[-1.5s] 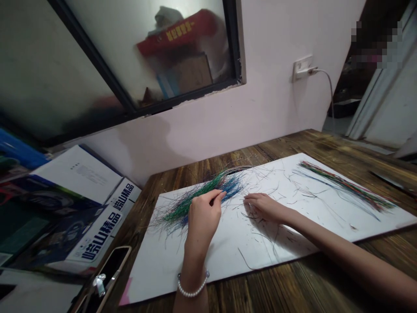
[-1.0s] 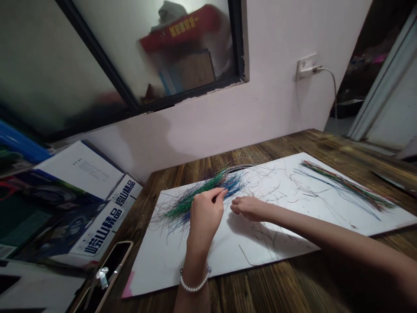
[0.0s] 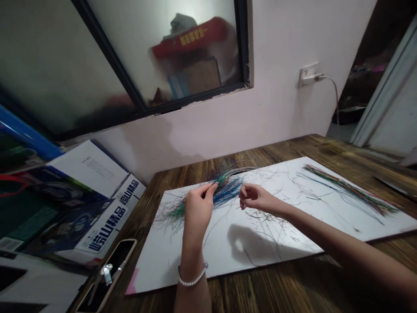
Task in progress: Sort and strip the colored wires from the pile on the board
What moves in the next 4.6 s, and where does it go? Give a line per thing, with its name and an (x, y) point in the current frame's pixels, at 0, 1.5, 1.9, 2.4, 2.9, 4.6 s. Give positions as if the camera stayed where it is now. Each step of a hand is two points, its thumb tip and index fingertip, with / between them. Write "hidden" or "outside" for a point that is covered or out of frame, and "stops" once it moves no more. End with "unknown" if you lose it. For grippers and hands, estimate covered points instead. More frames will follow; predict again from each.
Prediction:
small bunch of blue wires: (212, 188) (243, 182) (245, 183) (226, 176) (224, 177) (222, 176)
left hand: (218, 185)/(219, 184) (237, 188)/(241, 187) (237, 191)/(245, 185) (226, 179)/(223, 177) (226, 179)/(224, 178) (223, 179)/(224, 181)
right hand: (238, 202)/(242, 200) (248, 180)/(244, 179) (247, 182)/(247, 181) (258, 185)/(258, 186) (278, 196)/(278, 194) (273, 186)/(273, 185)

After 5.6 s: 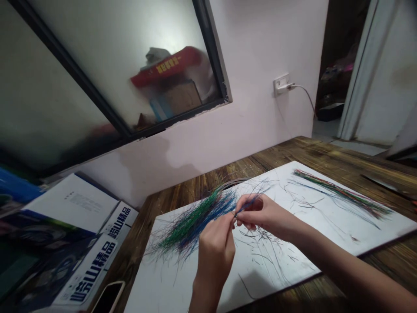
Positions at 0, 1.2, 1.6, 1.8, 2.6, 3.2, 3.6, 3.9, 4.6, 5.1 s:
small bunch of blue wires: (240, 210) (245, 208) (247, 209) (248, 210) (254, 212) (259, 226) (258, 229) (246, 214) (241, 222) (240, 225)
left hand: (230, 223)/(239, 217) (233, 227)/(237, 217) (230, 225)/(237, 217) (229, 224)/(237, 217) (230, 224)/(238, 221) (238, 226)/(240, 239) (241, 226)/(241, 242) (229, 225)/(235, 231) (233, 229)/(241, 225) (233, 230)/(240, 230)
right hand: (236, 218)/(238, 213) (239, 228)/(238, 213) (239, 222)/(239, 216) (242, 221)/(239, 219) (243, 218)/(239, 223) (246, 228)/(240, 235) (250, 230)/(238, 232) (262, 216)/(253, 201) (244, 222)/(240, 225) (248, 223)/(237, 227)

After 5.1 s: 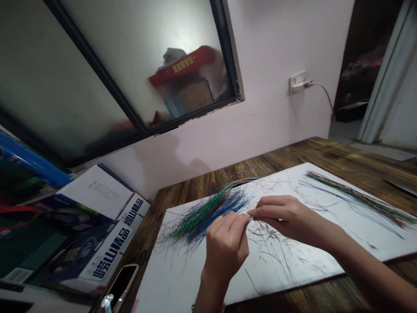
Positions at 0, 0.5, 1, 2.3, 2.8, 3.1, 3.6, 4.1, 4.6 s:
left hand: (243, 222)/(250, 223) (241, 225)/(251, 227) (253, 224)/(255, 242) (252, 221)/(254, 245) (249, 218)/(249, 212) (248, 224)/(255, 213) (252, 220)/(254, 226) (251, 216)/(252, 221) (249, 222)/(252, 216)
right hand: (258, 217)/(248, 219) (254, 221)/(253, 224) (254, 225)/(257, 230) (262, 218)/(255, 234) (263, 206)/(256, 216) (265, 206)/(258, 216) (267, 212)/(259, 223) (265, 209)/(260, 219) (265, 211)/(264, 220)

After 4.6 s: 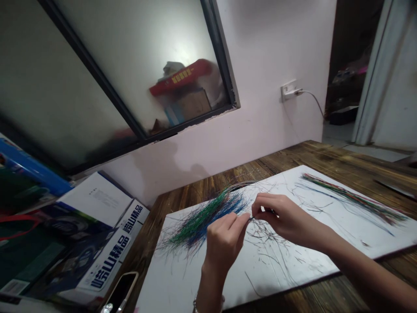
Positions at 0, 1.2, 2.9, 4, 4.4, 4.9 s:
small bunch of blue wires: (251, 218) (248, 222) (280, 249) (295, 217) (378, 256) hidden
left hand: (247, 222)/(249, 217) (244, 226)/(251, 224) (292, 266)/(288, 265) (287, 239)/(278, 225) (315, 302)/(303, 281) unknown
right hand: (261, 212)/(260, 220) (260, 215)/(248, 221) (293, 247)/(289, 248) (327, 220)/(320, 210) outside unknown

